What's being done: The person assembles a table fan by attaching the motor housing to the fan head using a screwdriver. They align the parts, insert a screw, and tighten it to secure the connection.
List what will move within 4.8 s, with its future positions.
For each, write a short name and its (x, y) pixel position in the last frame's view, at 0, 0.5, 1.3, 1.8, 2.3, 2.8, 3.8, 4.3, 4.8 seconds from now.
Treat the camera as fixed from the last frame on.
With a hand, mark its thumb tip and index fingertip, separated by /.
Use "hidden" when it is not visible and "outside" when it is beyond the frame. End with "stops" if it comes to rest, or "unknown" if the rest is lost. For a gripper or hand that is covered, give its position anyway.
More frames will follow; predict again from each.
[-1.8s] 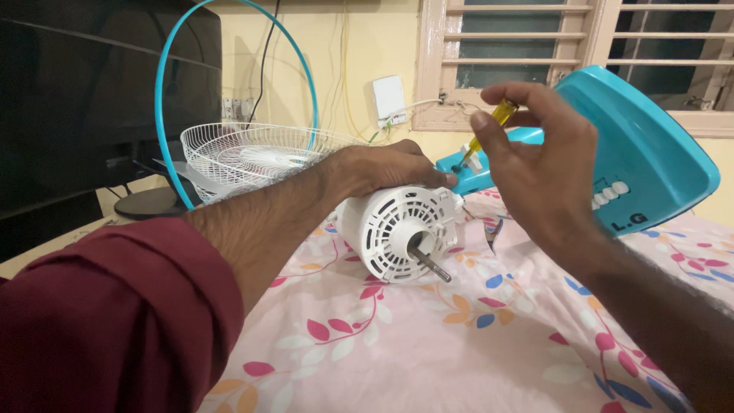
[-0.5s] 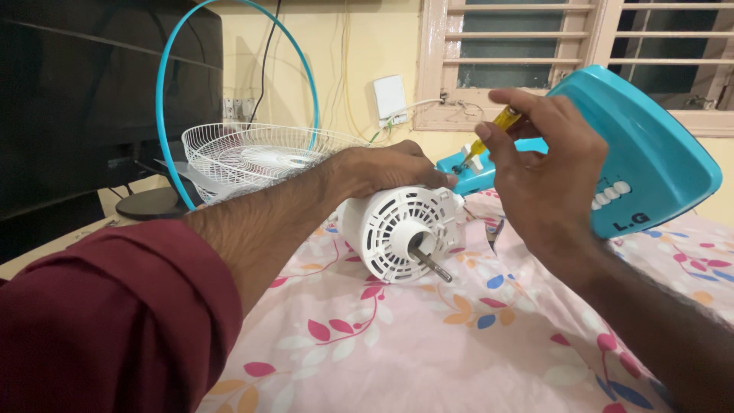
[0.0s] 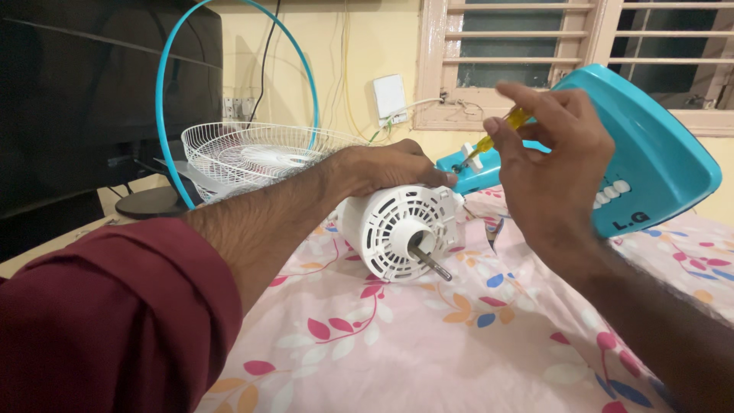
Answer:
yellow-handled screwdriver: (491, 139) (487, 132) (488, 128) (486, 129) (481, 128) (480, 129) (495, 230) (487, 232) (530, 259)
turquoise fan stand with base: (625, 155) (625, 155) (625, 155) (625, 155) (625, 155) (625, 155) (625, 155) (599, 152) (605, 148)
left hand: (454, 182)/(426, 177) (454, 183)/(426, 179) (454, 183)/(423, 176) (454, 183)/(425, 178) (454, 182)/(426, 177) (456, 182)/(427, 179) (455, 188)/(432, 201) (451, 186)/(436, 195) (451, 185)/(437, 192)
right hand: (491, 126)/(504, 88) (484, 113)/(490, 79) (497, 115)/(500, 82) (486, 120)/(487, 91) (480, 121)/(486, 90) (475, 122)/(481, 94) (478, 214)/(470, 211) (464, 205)/(457, 204) (473, 225)/(465, 237)

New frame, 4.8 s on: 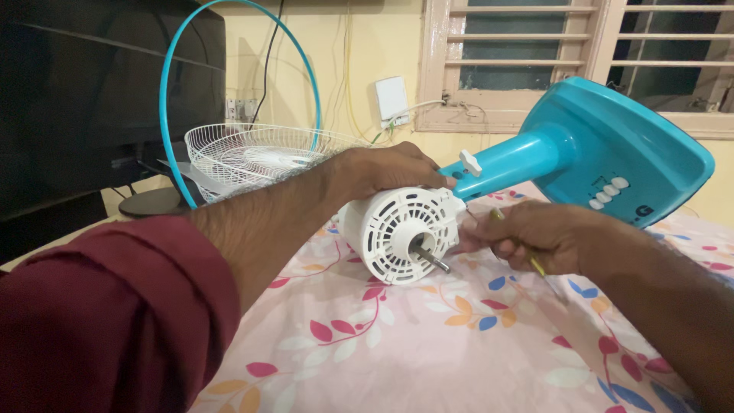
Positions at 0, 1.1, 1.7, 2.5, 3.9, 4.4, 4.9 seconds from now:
yellow-handled screwdriver: (532, 260) (514, 153) (497, 157) (519, 217) (501, 225) (502, 231) (515, 220)
left hand: (453, 186)/(439, 194) (445, 188)/(439, 197) (443, 184)/(429, 192) (439, 182)/(440, 193) (453, 185)/(455, 173) (468, 192)/(461, 181) (464, 182)/(445, 183)
right hand: (475, 226)/(467, 238) (467, 178)/(468, 166) (463, 177)/(474, 156) (507, 139)/(481, 183) (483, 153)/(477, 182) (483, 157)/(478, 185) (475, 166)/(472, 204)

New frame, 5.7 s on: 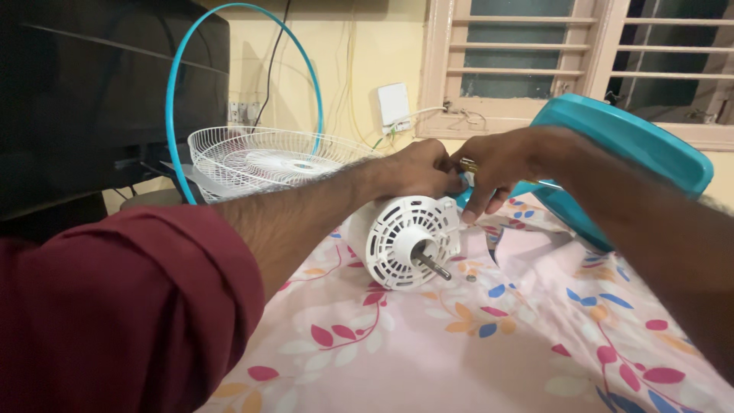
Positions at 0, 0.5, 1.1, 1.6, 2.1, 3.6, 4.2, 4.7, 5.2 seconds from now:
yellow-handled screwdriver: (473, 166) (476, 165) (482, 160) (482, 157) (483, 159) (506, 173) (487, 152) (468, 156) (470, 148)
turquoise fan stand with base: (619, 143) (618, 148) (613, 155) (614, 153) (615, 154) (602, 159) (612, 155) (609, 144) (614, 139)
left hand: (461, 185)/(447, 190) (462, 185)/(451, 184) (457, 192)/(460, 169) (455, 182)/(456, 176) (447, 193)/(444, 199) (457, 173)/(454, 189) (447, 169)/(450, 183) (453, 170)/(449, 185) (448, 169)/(458, 186)
right hand: (464, 222)/(449, 187) (479, 217)/(457, 175) (474, 213)/(456, 174) (474, 210)/(458, 175) (477, 211)/(456, 174) (471, 191)/(468, 167) (466, 184)/(462, 167) (463, 185)/(467, 175) (455, 183)/(464, 168)

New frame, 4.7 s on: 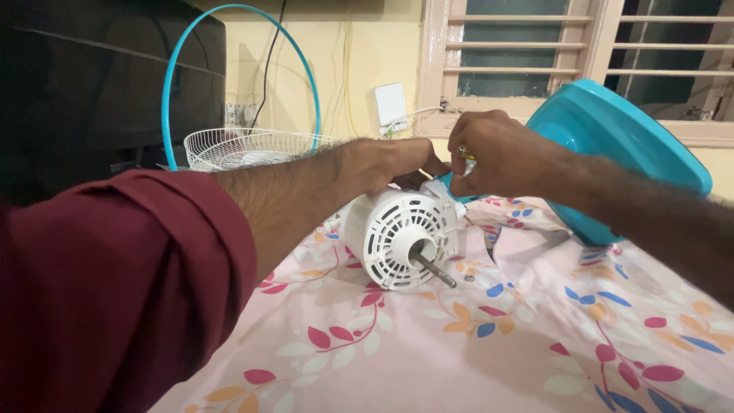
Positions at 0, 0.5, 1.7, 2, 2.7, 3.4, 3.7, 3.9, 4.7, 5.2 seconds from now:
yellow-handled screwdriver: (464, 154) (466, 146) (478, 144) (492, 143) (474, 157) (472, 166) (473, 166) (472, 162) (467, 142) (463, 138)
turquoise fan stand with base: (606, 140) (611, 136) (614, 139) (614, 141) (611, 150) (612, 153) (612, 154) (615, 153) (608, 182) (604, 182)

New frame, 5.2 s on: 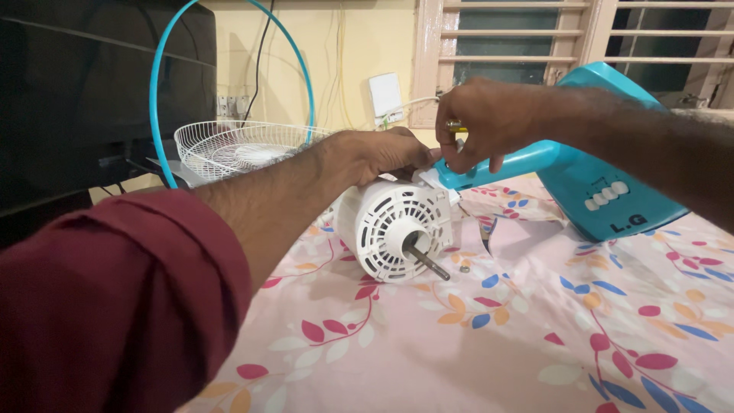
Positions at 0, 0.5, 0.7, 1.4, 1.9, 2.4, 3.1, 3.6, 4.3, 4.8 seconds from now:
yellow-handled screwdriver: (456, 126) (457, 140) (457, 129) (457, 129) (461, 137) (489, 152) (504, 212) (503, 217) (495, 229) (496, 234)
turquoise fan stand with base: (599, 165) (599, 165) (599, 165) (599, 165) (599, 165) (610, 151) (604, 147) stops
right hand: (451, 168)/(455, 153) (457, 171)/(461, 158) (452, 164)/(449, 149) (455, 174)/(459, 155) (443, 165)/(456, 151) (452, 169)/(453, 156) (464, 237)/(474, 250) (464, 243)/(471, 256) (453, 251)/(488, 264) (453, 251)/(454, 253)

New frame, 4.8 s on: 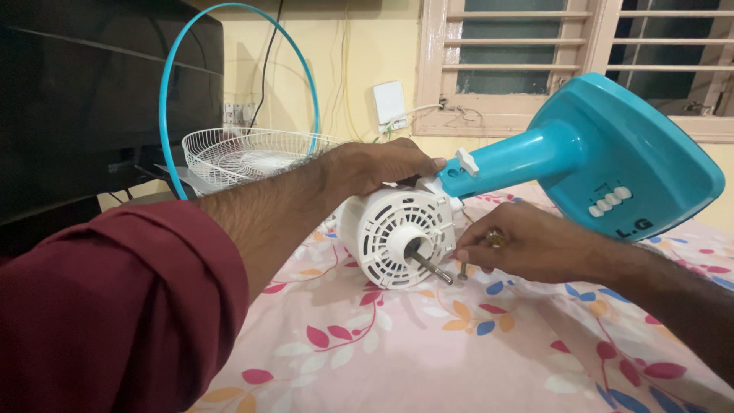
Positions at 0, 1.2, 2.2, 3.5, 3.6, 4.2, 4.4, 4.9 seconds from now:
yellow-handled screwdriver: (498, 240) (510, 220) (491, 201) (495, 213) (493, 218) (506, 235) (504, 238) (511, 205)
turquoise fan stand with base: (603, 156) (595, 156) (578, 153) (579, 163) (582, 163) (592, 180) (579, 181) (594, 169)
left hand: (445, 166)/(431, 185) (442, 172)/(425, 187) (439, 186)/(427, 198) (409, 161)/(402, 170) (408, 159)/(401, 169) (432, 183)/(417, 192) (432, 184)/(420, 193) (432, 183)/(426, 189)
right hand: (454, 257)/(456, 259) (483, 158)/(490, 189) (484, 133)/(473, 153) (488, 142)/(474, 167) (484, 145)/(476, 171) (485, 178)/(479, 193) (476, 187)/(473, 201) (508, 170)/(496, 171)

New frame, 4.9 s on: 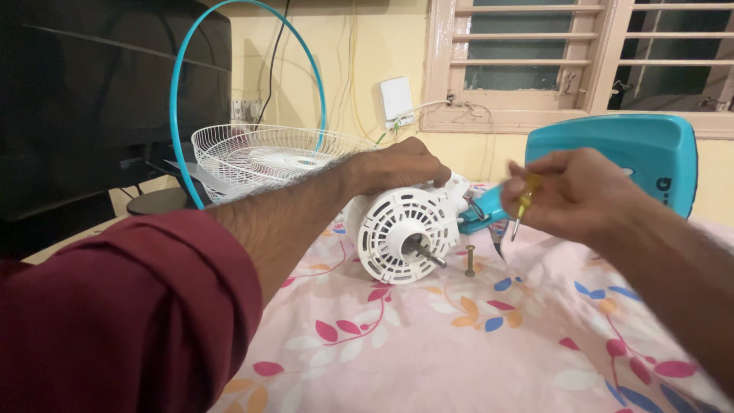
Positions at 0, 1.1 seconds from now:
yellow-handled screwdriver: (524, 203) (518, 217)
left hand: (443, 181)/(436, 187) (438, 164)/(438, 170)
right hand: (521, 167)/(508, 169) (494, 180)/(482, 175)

